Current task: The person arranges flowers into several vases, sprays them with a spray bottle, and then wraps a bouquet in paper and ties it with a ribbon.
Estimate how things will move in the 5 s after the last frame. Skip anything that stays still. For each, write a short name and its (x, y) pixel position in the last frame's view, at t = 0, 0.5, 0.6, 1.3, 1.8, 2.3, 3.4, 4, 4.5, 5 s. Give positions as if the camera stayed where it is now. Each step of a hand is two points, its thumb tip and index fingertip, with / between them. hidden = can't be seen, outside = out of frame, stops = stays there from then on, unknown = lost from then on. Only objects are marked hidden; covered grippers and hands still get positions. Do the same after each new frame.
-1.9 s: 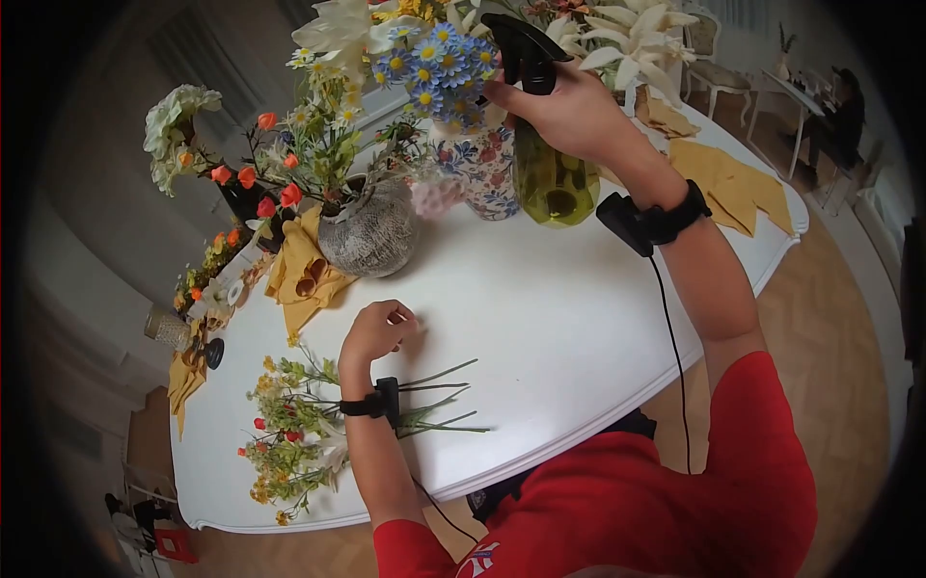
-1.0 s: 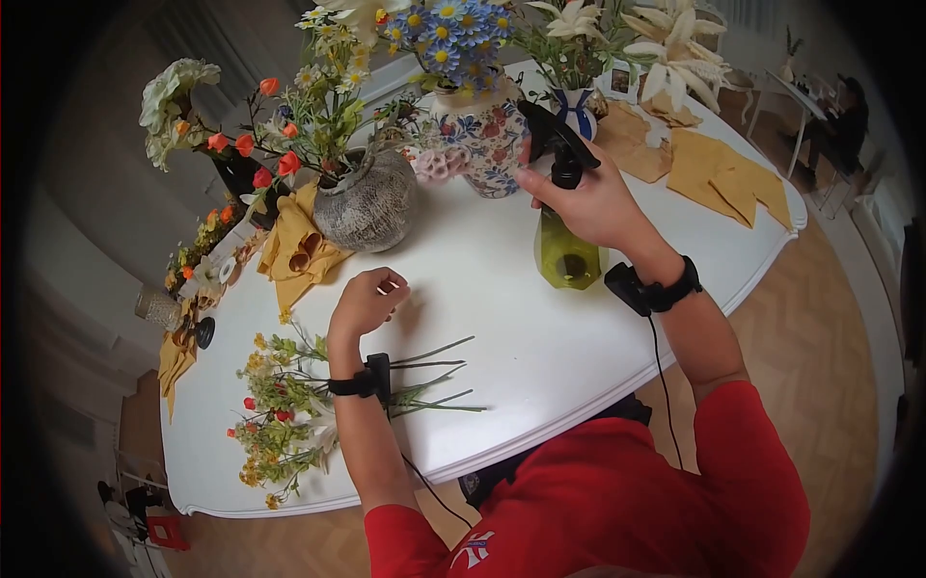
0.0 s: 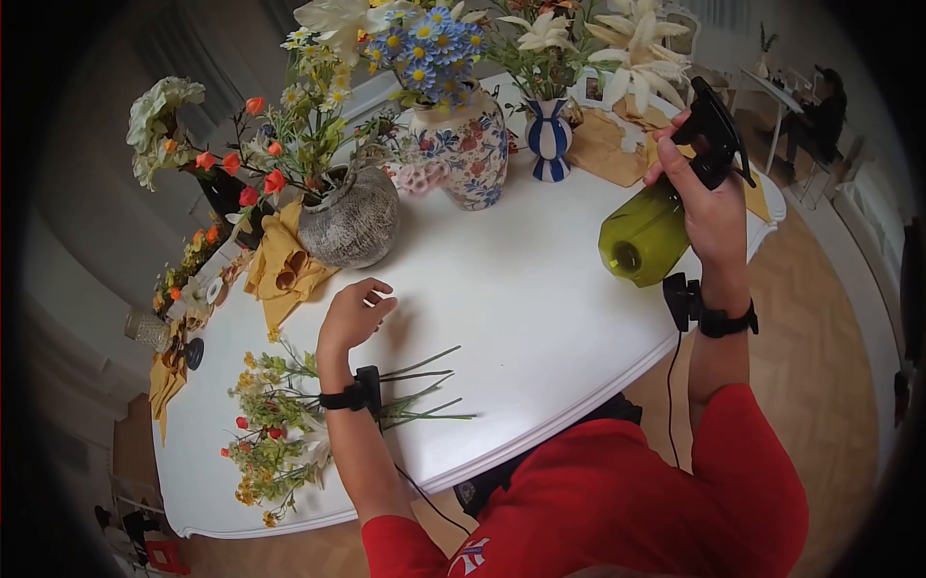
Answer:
green spray bottle with black trigger: (663, 207) (633, 222) (614, 231) (579, 172) (639, 205) (682, 198) (663, 218) (678, 205) stops
brown branch with red-orange blossoms: (314, 402) (314, 402) (314, 402) (314, 402) (314, 402) (314, 402) (290, 420) (255, 399) (240, 360) (266, 334)
leafy green stem with tiny white flowers: hidden hidden hidden hidden hidden hidden (273, 409) (273, 409) (236, 365) (281, 367)
left hand: (392, 303)/(386, 296) (390, 303)/(385, 296) (389, 303)/(384, 296) (384, 301)/(379, 293) (382, 301)/(376, 292) (371, 300)/(367, 293) (329, 407)/(322, 386) (295, 369)/(302, 357) (285, 340)/(291, 316) (318, 387)/(326, 368)
right hand: (664, 141)/(667, 123) (622, 165)/(628, 161) (599, 172)/(605, 166) (543, 112)/(555, 104) (614, 158)/(625, 143) (670, 162)/(676, 146) (620, 225)/(621, 200) (358, 342)/(349, 331) (344, 310)/(347, 305) (353, 282)/(356, 279)

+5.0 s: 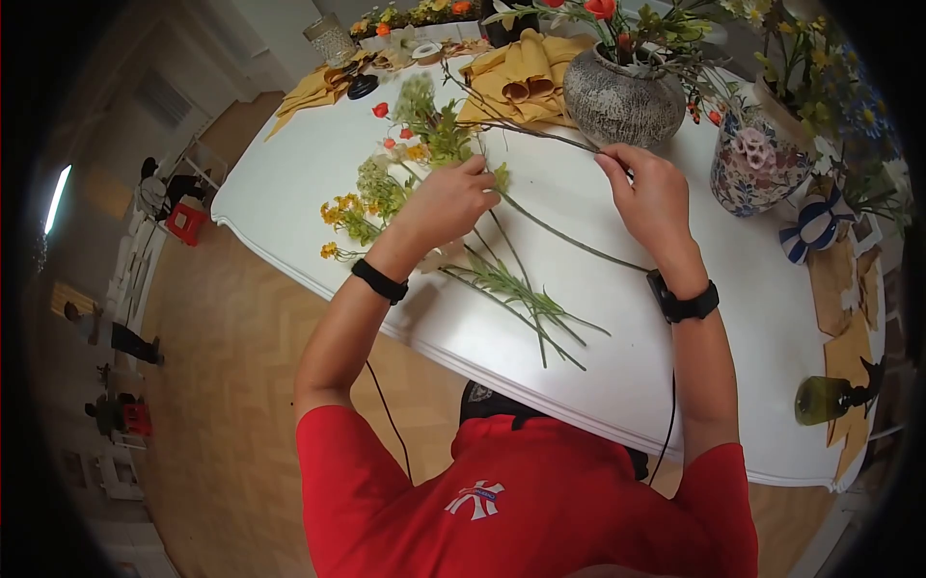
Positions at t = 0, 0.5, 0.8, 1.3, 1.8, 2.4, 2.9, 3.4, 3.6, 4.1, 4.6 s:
brown branch with red-orange blossoms: (492, 124) (522, 102) (519, 51) (446, 62) (479, 52) (438, 192) (453, 189) (447, 218) (446, 215) (439, 226) (436, 221)
leafy green stem with tiny white flowers: (460, 162) (411, 147) (419, 188) stops
bunch of mixed yellow and white flower stems: (449, 257) (449, 257) (449, 257) (449, 257) (449, 257) (459, 231) (478, 190) (474, 212) (474, 226) (463, 234) (462, 233)
left hand: (471, 206)/(495, 197) (429, 161)/(455, 141) (439, 185)/(456, 175) (469, 72)/(487, 57) (520, 67)/(545, 79) (431, 189)/(449, 191) (453, 185)/(464, 188) (468, 234)/(457, 240) (459, 224)/(457, 197) (483, 239)/(497, 228) (479, 240)/(494, 230)
right hand: (605, 158)/(606, 158) (631, 151)/(634, 150) (636, 141)/(636, 138) (609, 157)/(600, 147) (595, 182)/(588, 167) (562, 241)/(559, 228) (566, 177)/(568, 174) (566, 235)/(566, 229) (561, 233)/(562, 227) (556, 233)/(559, 230) (548, 232)/(560, 232)

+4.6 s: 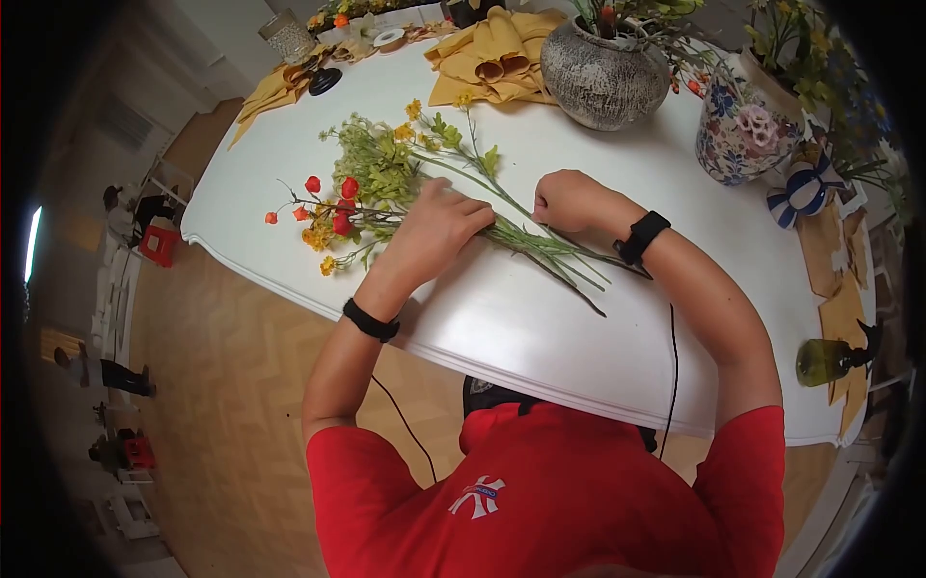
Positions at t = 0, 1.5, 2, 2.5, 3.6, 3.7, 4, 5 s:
yellow flower stem: (492, 181) outside outside outside (596, 7) (592, 22) (570, 24) outside
white flower on a long stem: (486, 188) (486, 188) (486, 188) (486, 188) (486, 188) (486, 188) (486, 188) (466, 175)
left hand: (469, 231)/(484, 219) (466, 242)/(486, 218) (465, 237)/(485, 220) (463, 236)/(484, 221) (473, 239)/(485, 221) (473, 238)/(485, 220) (472, 235)/(487, 218) (452, 236)/(460, 235)
right hand: (538, 215)/(550, 214) outside outside outside (606, 32)/(611, 18) (617, 31)/(617, 21) (609, 28)/(608, 22) (496, 200)/(506, 188)

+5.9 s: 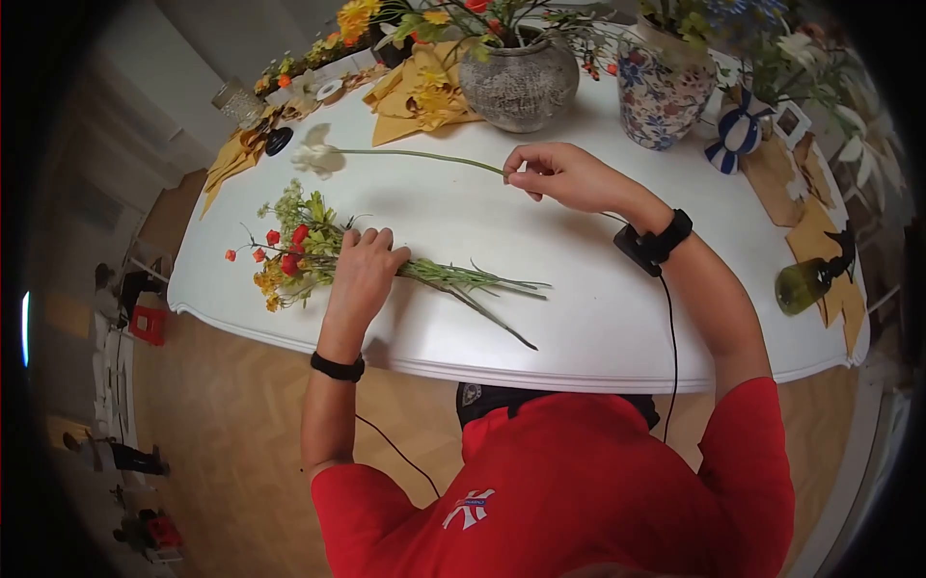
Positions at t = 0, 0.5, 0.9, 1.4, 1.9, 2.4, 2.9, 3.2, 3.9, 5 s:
brown branch with red-orange blossoms: (362, 264) (362, 264) (362, 264) (362, 264) (362, 264) (362, 264) (362, 264) (362, 264) (362, 264) (401, 176)
white flower on a long stem: (456, 159) (691, 71) (801, 60) (795, 45) (790, 34) (764, 19) (760, 7) (780, 14) hidden hidden
left hand: (389, 261)/(399, 258) (419, 249)/(430, 251) (421, 249)/(436, 246) (428, 248)/(436, 252) (430, 251)/(439, 251) (428, 253)/(439, 253) (427, 252)/(437, 253) (429, 252)/(439, 253) (437, 242)/(453, 233) (454, 213)/(481, 195)
right hand: (511, 183)/(510, 185) (690, 142)/(664, 125) unknown

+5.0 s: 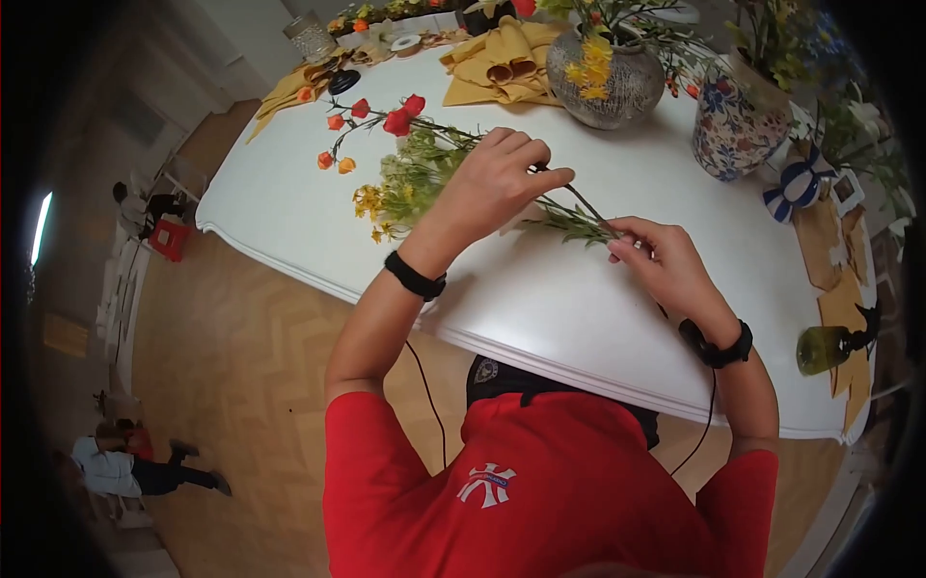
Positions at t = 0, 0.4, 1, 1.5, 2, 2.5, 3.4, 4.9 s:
brown branch with red-orange blossoms: (477, 140) (481, 123) (471, 179) (471, 209) (488, 207) stops
leafy green stem with tiny white flowers: (449, 166) (449, 166) (449, 166) (449, 166) (538, 184) (558, 140) (809, 71) hidden
left hand: (537, 186)/(568, 176) (542, 168)/(584, 160) (515, 198)/(560, 187) (544, 227)/(567, 204) (538, 241)/(550, 231) (538, 238)/(549, 235) (540, 224)/(551, 225) (542, 230)/(553, 230)
right hand: (614, 248)/(608, 230) (622, 232)/(612, 214) (629, 230)/(621, 225) (626, 245)/(627, 232) (594, 247)/(600, 242) (617, 197)/(612, 199) (801, 212)/(783, 178) unknown

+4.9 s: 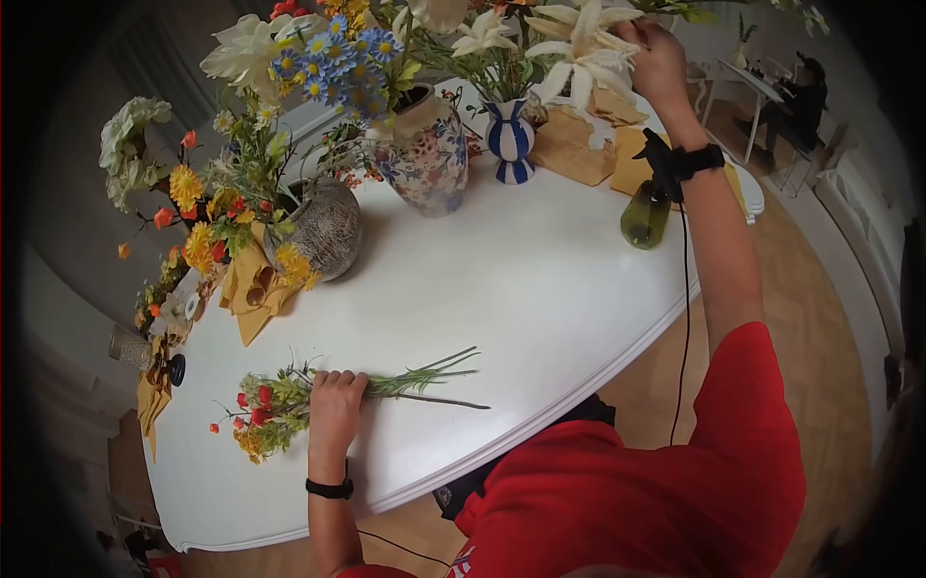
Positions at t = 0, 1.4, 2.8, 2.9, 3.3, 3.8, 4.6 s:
leafy green stem with tiny white flowers: (651, 17) (594, 26) (610, 67) (619, 70) (619, 70) hidden hidden
right hand: (614, 21)/(614, 23) (546, 70)/(543, 65) (546, 100)/(555, 90) (548, 106)/(556, 94) (556, 106)/(567, 96) (542, 74)/(543, 69) (526, 93)/(525, 90)

